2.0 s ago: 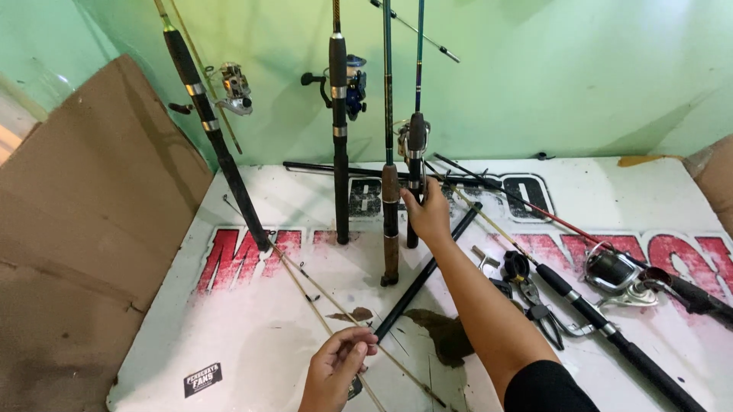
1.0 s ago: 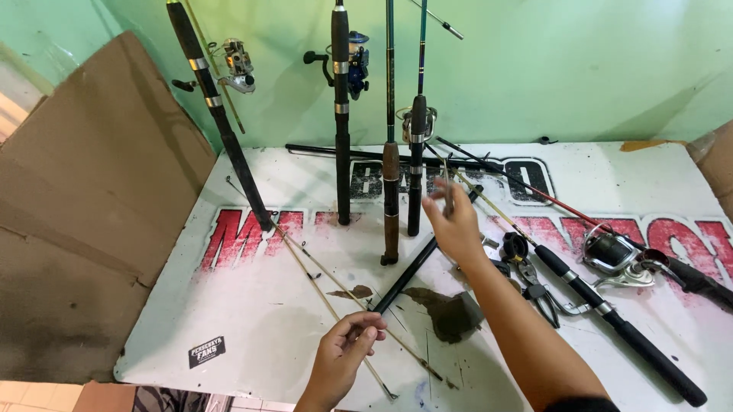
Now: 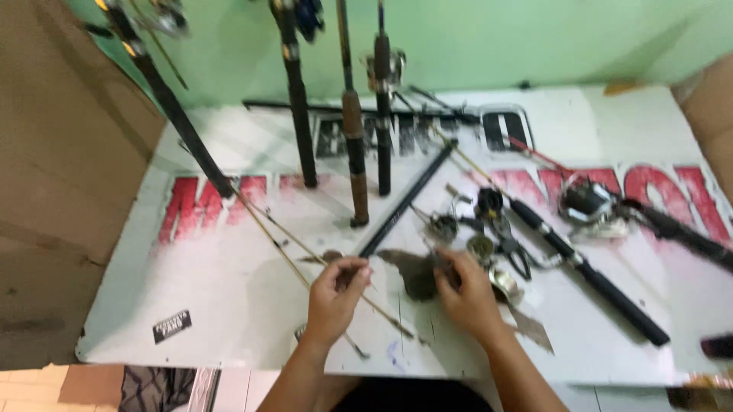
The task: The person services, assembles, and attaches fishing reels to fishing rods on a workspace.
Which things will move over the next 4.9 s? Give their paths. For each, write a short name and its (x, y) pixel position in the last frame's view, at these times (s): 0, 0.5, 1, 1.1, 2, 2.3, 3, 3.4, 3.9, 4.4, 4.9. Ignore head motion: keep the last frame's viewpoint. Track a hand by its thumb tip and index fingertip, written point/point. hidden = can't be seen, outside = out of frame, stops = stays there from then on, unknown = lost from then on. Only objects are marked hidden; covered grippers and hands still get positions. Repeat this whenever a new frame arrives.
yellow fishing rod with black grip and spinning reel: (534, 222) (534, 222) (534, 222) (534, 222) (523, 208) (533, 198) (606, 190) (486, 246) (377, 282) (364, 288) (345, 288)
small thin metal tool: (442, 262) hidden hidden hidden hidden hidden (607, 211) (506, 257) (382, 313) (380, 320) (489, 239)
left hand: (364, 273)/(365, 264) (356, 279)/(352, 266) (361, 282)/(358, 271) (363, 280)/(360, 270) (382, 280)/(384, 272) (376, 284)/(377, 277) (379, 291)/(382, 284) (391, 281)/(393, 252) (388, 265)/(396, 238) (369, 277)/(363, 238) (346, 280)/(342, 240)
right hand: (438, 272)/(439, 251) (544, 244)/(557, 230) (587, 225)/(599, 218) (612, 221)/(626, 208) (520, 227)/(538, 216) (531, 214)/(547, 213) (592, 211)/(615, 191) (492, 275)/(502, 238) (402, 303)/(396, 273) (396, 322)/(386, 287) (491, 262)/(498, 235)

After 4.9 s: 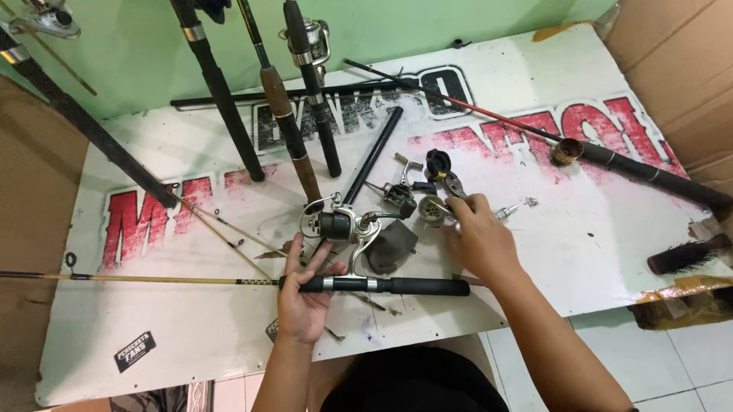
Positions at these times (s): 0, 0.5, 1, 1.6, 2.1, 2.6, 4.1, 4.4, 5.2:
yellow fishing rod with black grip and spinning reel: (309, 283) (315, 285) (317, 278) (320, 275) (319, 275) (315, 280) (320, 273) (320, 273) (315, 270)
small thin metal tool: (442, 208) (439, 221) (402, 235) (362, 250) (363, 252) (361, 258) hidden hidden (362, 164)
left hand: (308, 275)/(299, 235) (315, 275)/(311, 239) (325, 268)/(325, 239) (326, 263)/(330, 239) (327, 262)/(329, 241) (327, 269)/(332, 244) (328, 268)/(331, 242) (322, 266)/(330, 250) (314, 267)/(321, 254)
right hand: (447, 231)/(450, 203) (434, 236)/(435, 214) (380, 263)/(381, 243) (371, 260)/(370, 244) (371, 263)/(370, 246) (366, 269)/(369, 253) (380, 260)/(382, 242) (390, 255)/(387, 236) (350, 182)/(350, 168)

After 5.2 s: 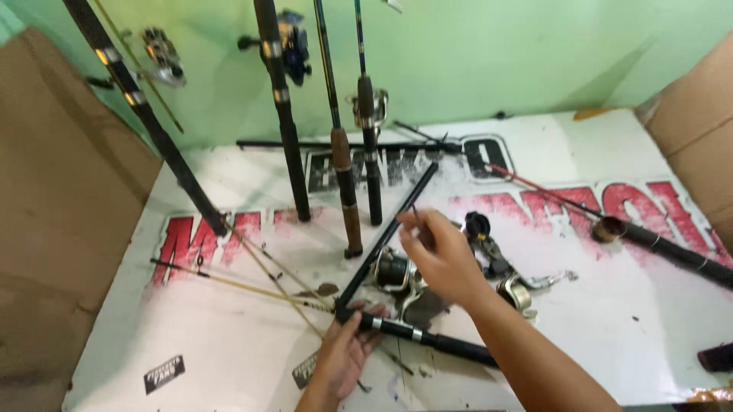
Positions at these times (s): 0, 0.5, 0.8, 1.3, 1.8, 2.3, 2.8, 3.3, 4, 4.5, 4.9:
blue fishing rod with black grip and silver reel: (365, 101) (366, 107) (380, 88) (525, 121) (576, 222) (567, 238) (535, 245) (535, 252) (533, 261) stops
small thin metal tool: (418, 222) (378, 141) (395, 129) (547, 174) (597, 245) (586, 259) hidden hidden (428, 342) (416, 338) (417, 344)
right hand: (405, 238)/(405, 225) (359, 148)/(367, 145) (371, 138)/(376, 135) (515, 185)/(519, 167) (592, 259)/(599, 237) (592, 276)/(592, 251) (577, 274)/(566, 252) (566, 282)/(567, 256) (429, 353)/(436, 334) (412, 350)/(430, 335) (415, 352)/(432, 339)

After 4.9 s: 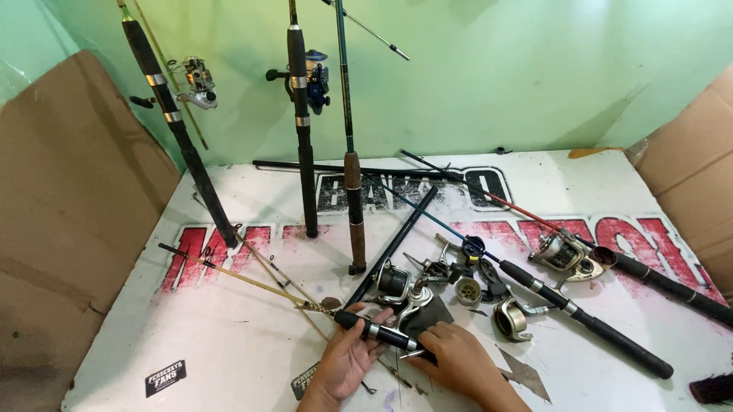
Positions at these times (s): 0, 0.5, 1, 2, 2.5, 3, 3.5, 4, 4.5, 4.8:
yellow fishing rod with black grip and spinning reel: (355, 324) (346, 321) (328, 296) (312, 281) (316, 287) (319, 286) (330, 283) (343, 279) (343, 277) (336, 281)
small thin metal tool: (412, 354) (403, 361) (393, 348) (476, 286) (474, 296) (436, 330) (485, 271) (493, 271) (477, 267) (478, 280)
left hand: (359, 322)/(361, 304) (380, 314)/(375, 299) (377, 308)/(358, 266) (359, 282)/(356, 249) (365, 288)/(357, 256) (363, 284)/(368, 276) (373, 285)/(378, 291) (381, 283)/(392, 291) stops
right hand: (410, 362)/(426, 350) (411, 363)/(415, 343) (391, 356)/(393, 319) (448, 286)/(448, 276) (446, 299)/(447, 288) (419, 328)/(428, 318) (452, 277)/(446, 263) (444, 280)/(447, 261) (448, 271)/(449, 247) (438, 286)/(439, 268)

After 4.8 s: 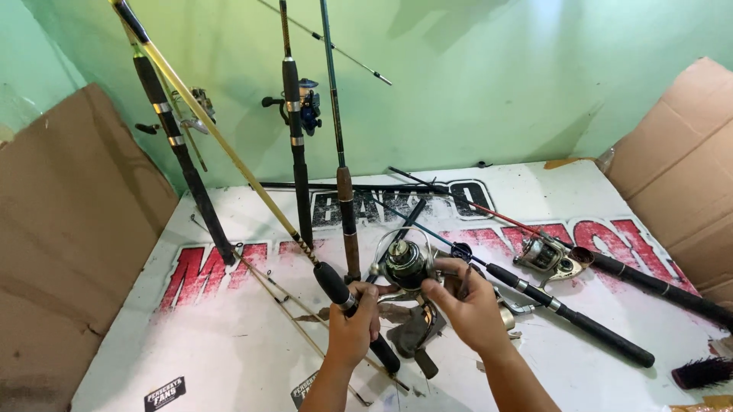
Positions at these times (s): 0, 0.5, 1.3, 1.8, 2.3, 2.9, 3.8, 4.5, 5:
small thin metal tool: (465, 278) (448, 277) (443, 288) (439, 295) (453, 270) hidden hidden hidden hidden
right hand: (429, 285)/(430, 270) (414, 282)/(432, 255) (417, 285)/(433, 262) (415, 289)/(418, 279) (415, 288)/(421, 248) (414, 289)/(428, 257) (406, 290)/(420, 247) (408, 295)/(425, 255) (419, 283)/(423, 257)

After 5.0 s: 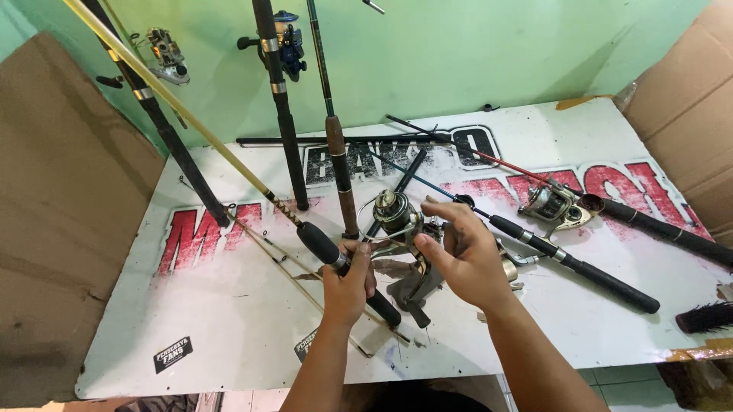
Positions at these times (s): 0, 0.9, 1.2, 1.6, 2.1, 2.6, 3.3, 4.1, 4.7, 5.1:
yellow fishing rod with black grip and spinning reel: (322, 246) (325, 244) (321, 247) (316, 247) (319, 249) (315, 248) (322, 250) (309, 249) stops
small thin metal tool: hidden hidden hidden hidden hidden (463, 250) (457, 241) (449, 231) (457, 250) hidden
right hand: (420, 240)/(424, 212) (412, 264)/(417, 263) (426, 236)/(431, 219) (413, 248)/(420, 229) (413, 247)/(426, 206) (423, 242)/(427, 223) (412, 243)/(417, 205) (409, 235)/(420, 199) (410, 248)/(417, 235) (398, 248)/(408, 206)

